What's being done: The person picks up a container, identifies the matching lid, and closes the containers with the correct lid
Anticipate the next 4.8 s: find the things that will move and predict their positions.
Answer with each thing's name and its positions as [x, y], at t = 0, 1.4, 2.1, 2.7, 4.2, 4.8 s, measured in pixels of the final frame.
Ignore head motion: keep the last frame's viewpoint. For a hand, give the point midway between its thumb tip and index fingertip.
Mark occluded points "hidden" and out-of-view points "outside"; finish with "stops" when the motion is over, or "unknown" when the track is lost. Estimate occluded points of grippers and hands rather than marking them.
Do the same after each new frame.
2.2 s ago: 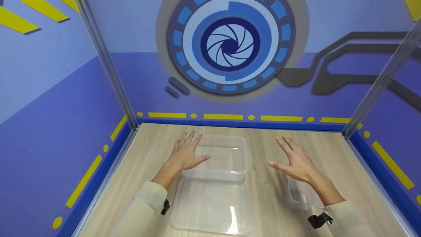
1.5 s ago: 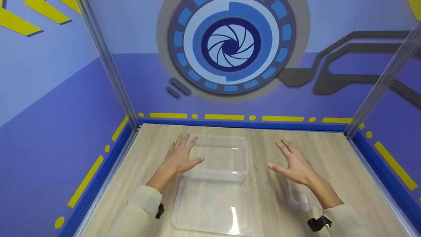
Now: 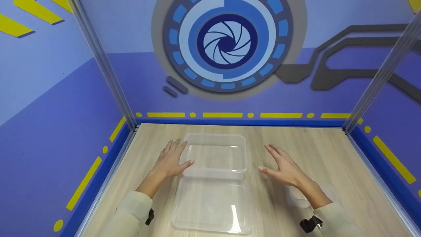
left hand: [192, 153] [185, 160] [183, 160] [178, 162] [181, 183] [182, 188]
right hand: [264, 158] [258, 166] [256, 169] [255, 172] [252, 184] [248, 191]

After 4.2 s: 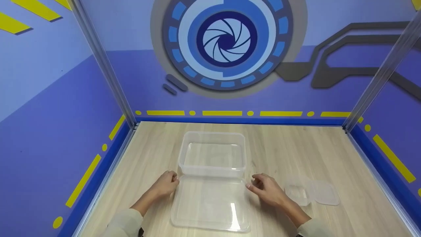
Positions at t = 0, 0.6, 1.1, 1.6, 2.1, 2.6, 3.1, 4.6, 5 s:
left hand: [180, 181] [181, 186] [180, 188] [178, 190] [178, 191] [177, 189] stops
right hand: [251, 183] [248, 189] [250, 191] [249, 192] [250, 193] [249, 191] [250, 191] [252, 187] [252, 187]

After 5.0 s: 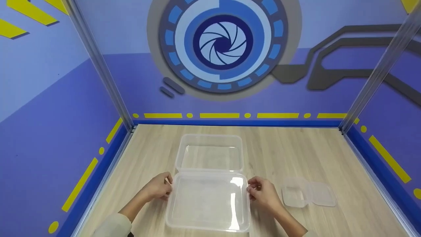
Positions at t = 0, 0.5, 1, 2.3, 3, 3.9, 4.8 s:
large translucent rectangular lid: [209, 199] [209, 199] [208, 197] [211, 176] [214, 172] [215, 162] [217, 156]
left hand: [173, 189] [173, 188] [173, 186] [176, 165] [179, 161] [180, 155] [181, 150]
right hand: [250, 189] [250, 187] [249, 185] [249, 172] [252, 168] [253, 156] [257, 152]

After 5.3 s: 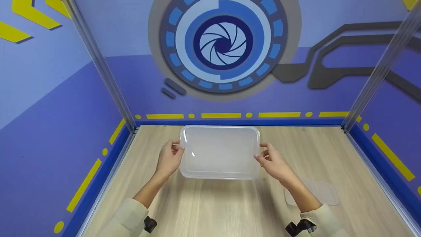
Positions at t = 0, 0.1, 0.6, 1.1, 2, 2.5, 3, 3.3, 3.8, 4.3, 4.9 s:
large translucent rectangular lid: [220, 152] [220, 152] [219, 150] [218, 149] [217, 148] [217, 147] [216, 145] [216, 144] [216, 145] [216, 147] [218, 149]

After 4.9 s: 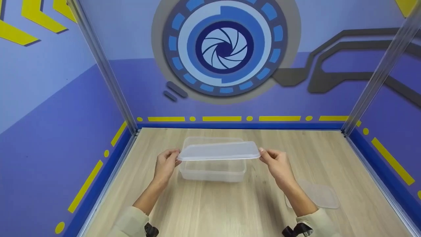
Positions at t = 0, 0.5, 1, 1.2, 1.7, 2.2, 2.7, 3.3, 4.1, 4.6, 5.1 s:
large translucent rectangular lid: [218, 151] [219, 154] [220, 157] [220, 158] [219, 161] [219, 160] [218, 159] [218, 156] [215, 153] [215, 150] [215, 149]
right hand: [260, 153] [260, 156] [262, 158] [261, 160] [259, 163] [259, 159] [257, 159] [257, 156] [254, 153] stops

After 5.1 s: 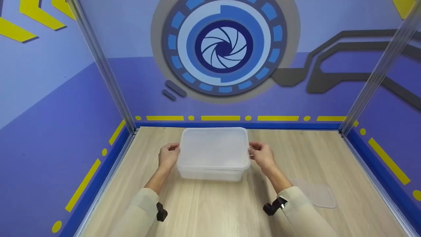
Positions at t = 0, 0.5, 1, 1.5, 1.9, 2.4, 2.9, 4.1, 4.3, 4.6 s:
left hand: [182, 149] [181, 151] [181, 152] [181, 154] [181, 154] [181, 155] [182, 155] [181, 158] stops
right hand: [252, 149] [249, 152] [249, 153] [247, 156] [247, 157] stops

